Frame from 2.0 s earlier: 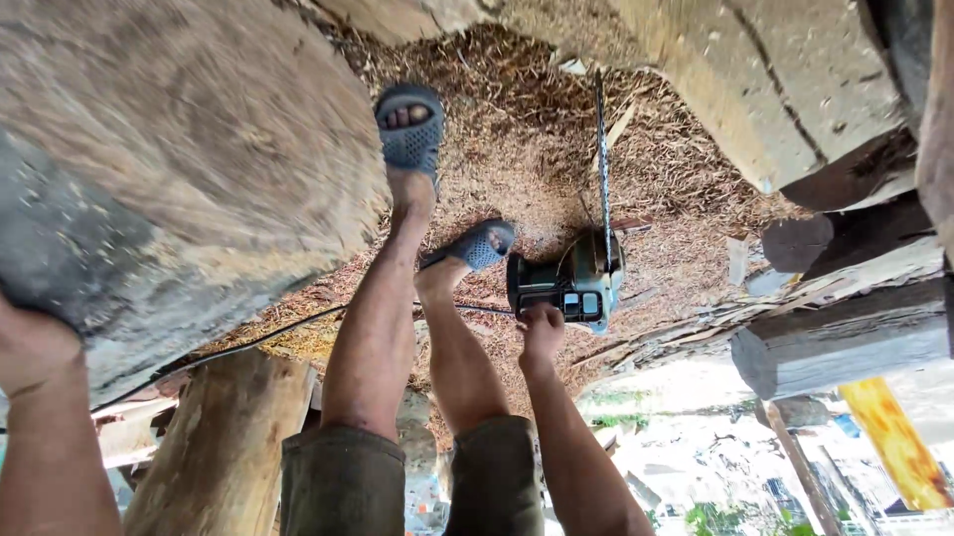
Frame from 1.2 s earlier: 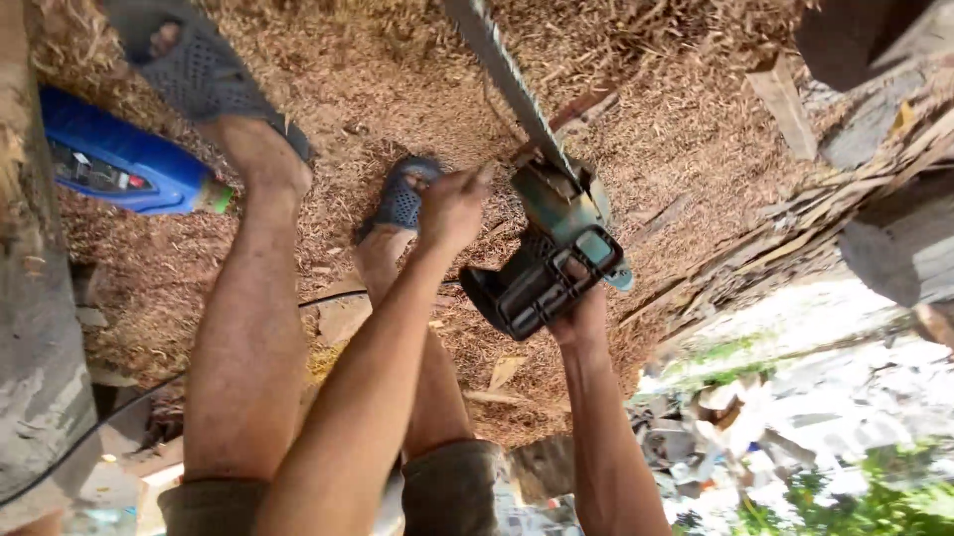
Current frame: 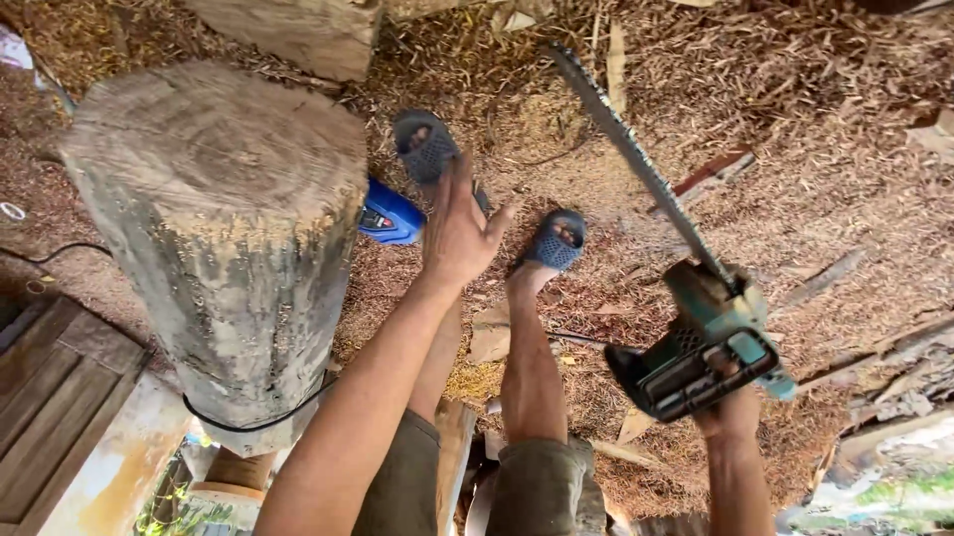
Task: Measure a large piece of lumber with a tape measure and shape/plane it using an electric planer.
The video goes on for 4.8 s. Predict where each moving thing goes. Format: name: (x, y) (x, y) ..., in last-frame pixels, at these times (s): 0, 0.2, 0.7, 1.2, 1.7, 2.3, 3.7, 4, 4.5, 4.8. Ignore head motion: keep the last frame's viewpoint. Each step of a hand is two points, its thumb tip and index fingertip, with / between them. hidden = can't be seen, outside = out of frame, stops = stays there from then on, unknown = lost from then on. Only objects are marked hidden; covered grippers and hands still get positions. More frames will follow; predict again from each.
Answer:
teal electric chainsaw: (704, 339) (731, 290) (673, 280) stops
orange and black tape measure: hidden hidden hidden hidden hidden outside (627, 278) (705, 122) (288, 370) (230, 371)
black power cord: (253, 427) (253, 427) (253, 427) (253, 427) (253, 427) (253, 427) (253, 427) (313, 354) (336, 358) (349, 346)
left hand: (511, 209)/(459, 157) (427, 213)/(374, 160) (84, 178)/(81, 179) (174, 283)/(140, 282) (179, 276)/(141, 278) (170, 265)/(154, 250) (312, 435)/(328, 431) (280, 397)/(297, 390) (261, 475)/(275, 469) (271, 466)/(284, 460)
right hand: (725, 360)/(719, 346) (729, 308)/(728, 287) (705, 340)/(709, 331) (314, 171)/(334, 152) outside outside (581, 259)/(604, 244) (616, 105)/(643, 80) (274, 371)/(287, 358) (223, 371)/(235, 356)

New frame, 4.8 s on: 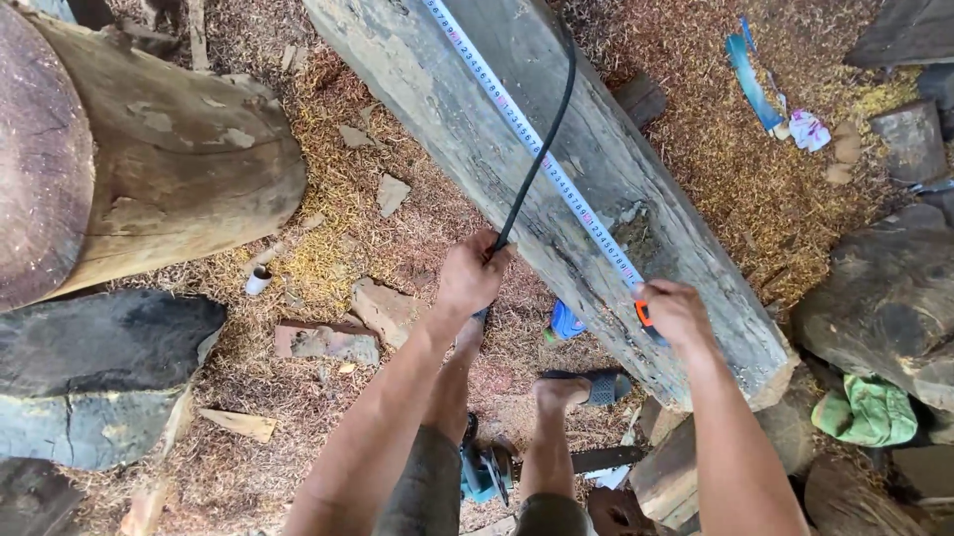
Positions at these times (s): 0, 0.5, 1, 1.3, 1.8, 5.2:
orange and black tape measure: (647, 317) (734, 387) (764, 407) (771, 409) (747, 386) (423, 416)
black power cord: (499, 244) (470, 442) stops
left hand: (512, 250)/(504, 256) (467, 253)/(462, 233) (643, 311)/(641, 276) (699, 312)/(691, 267) (696, 327)/(693, 272) (403, 431)/(402, 424)
right hand: (640, 288)/(638, 294) (725, 374)/(721, 374) (766, 403)/(754, 404) (766, 403)/(768, 391) (747, 387)/(751, 377) unknown

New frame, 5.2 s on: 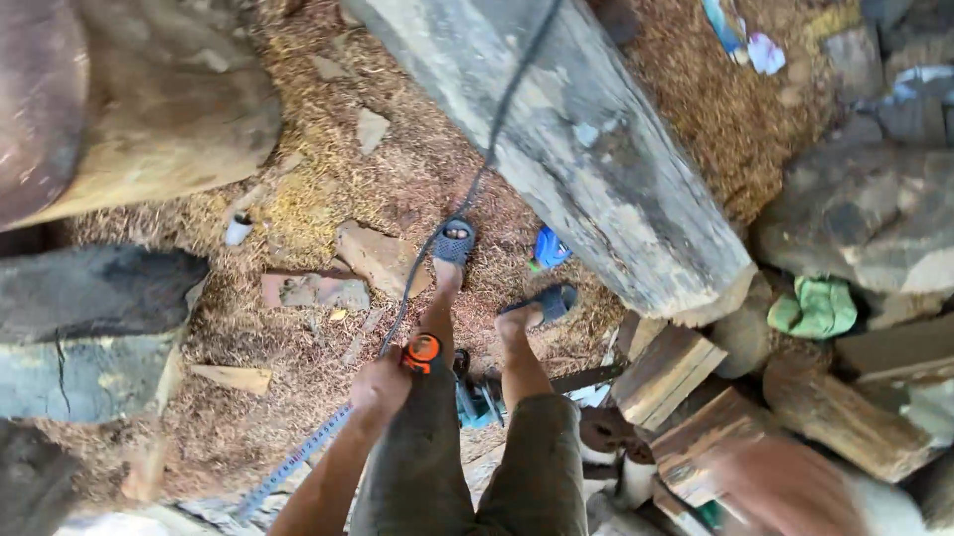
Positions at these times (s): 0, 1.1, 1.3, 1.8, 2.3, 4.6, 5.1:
orange and black tape measure: (422, 353) (652, 534) (637, 498) (558, 291) (535, 255) (595, 313) (577, 358)
black power cord: (489, 156) (517, 207) (493, 182) (531, 307) stops
left hand: (405, 367)/(402, 362) (494, 207)/(456, 181) (493, 188)/(457, 155) (409, 131)/(412, 137) (387, 49)/(395, 56) unknown

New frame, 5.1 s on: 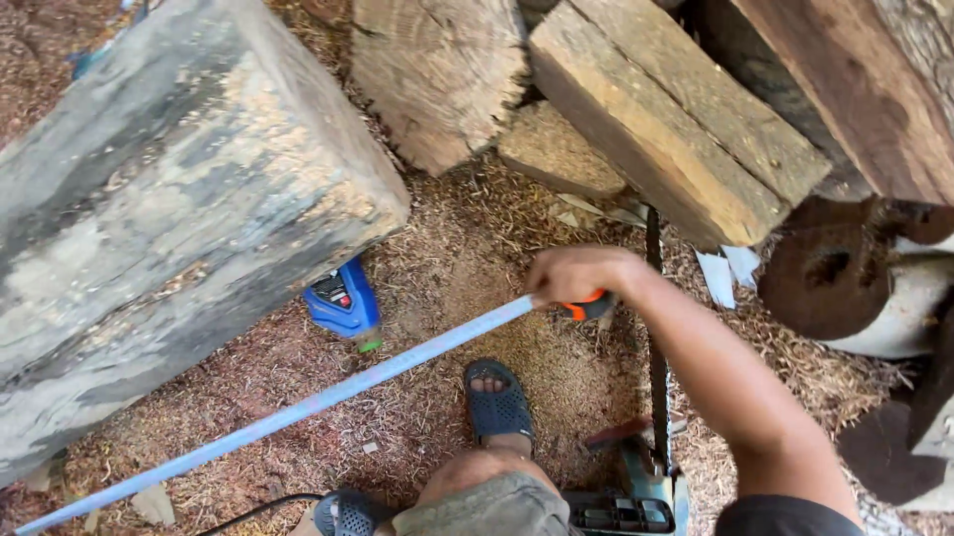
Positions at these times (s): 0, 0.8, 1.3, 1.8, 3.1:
orange and black tape measure: (587, 304) (662, 284) (549, 369) (479, 362) (476, 351)
right hand: (532, 300)/(544, 307) (615, 309)/(631, 281) (503, 374)/(515, 339) (449, 380)/(462, 354) (432, 355)/(441, 327)

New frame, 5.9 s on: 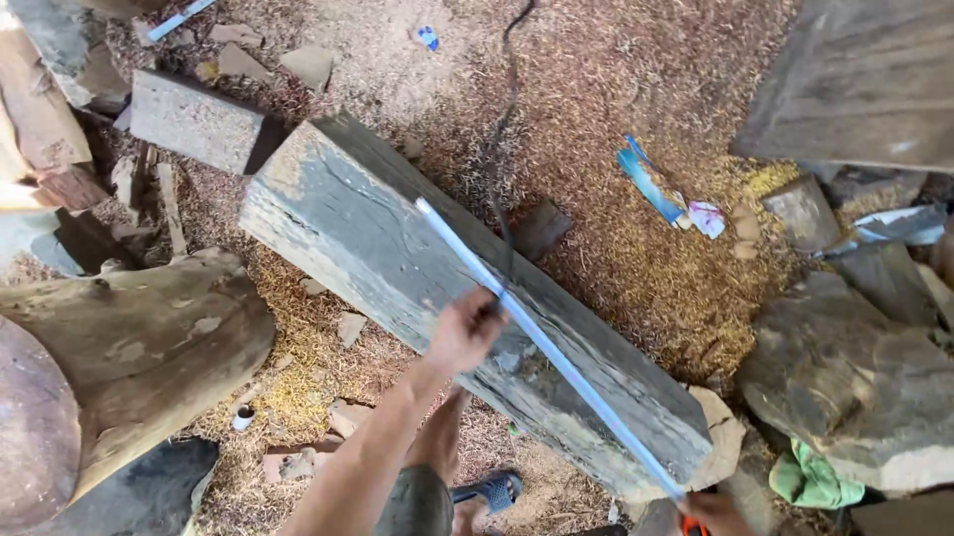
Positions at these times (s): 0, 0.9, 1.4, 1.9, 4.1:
orange and black tape measure: (693, 524) (635, 372) (691, 429) (743, 470) outside
black power cord: (507, 275) (519, 321) (442, 303) (452, 325) (452, 325)
left hand: (500, 316)/(499, 315) (524, 334)/(515, 337) (441, 308)/(443, 318) (547, 339)/(523, 313) outside
right hand: (678, 498)/(682, 517) (604, 343)/(608, 360) (660, 406)/(659, 419) (709, 440)/(706, 447) outside

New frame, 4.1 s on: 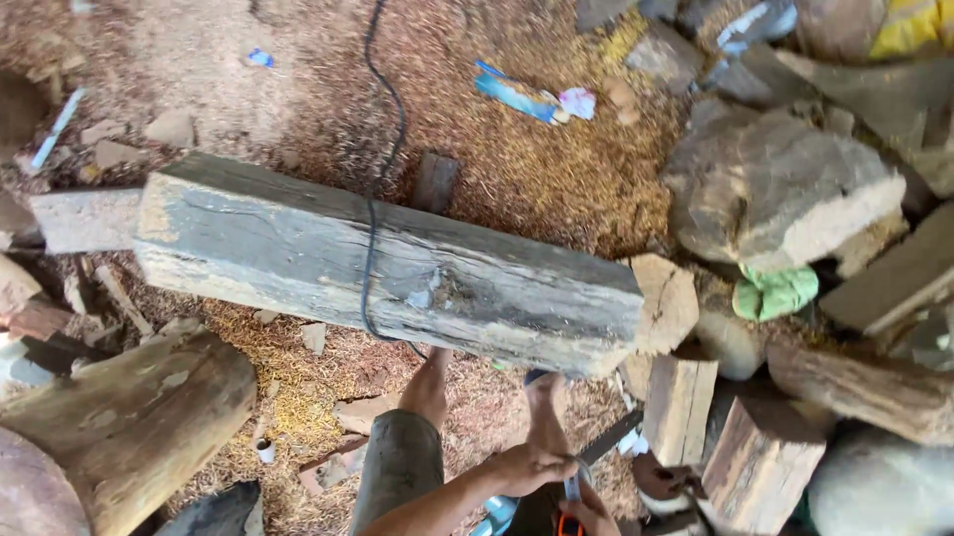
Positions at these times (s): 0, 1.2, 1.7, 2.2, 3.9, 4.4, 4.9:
orange and black tape measure: (569, 523) (425, 492) hidden hidden outside hidden hidden
black power cord: (368, 283) (368, 283) (368, 283) (368, 283) (286, 423) (303, 373) (303, 373)
left hand: (564, 462)/(564, 474) (420, 500)/(411, 474) unknown
right hand: (565, 505)/(567, 476) (557, 434)/(554, 399) (467, 294)/(483, 251) (463, 358)/(457, 337) (486, 362)/(486, 346) (690, 380)/(699, 371) (690, 287)/(678, 280)

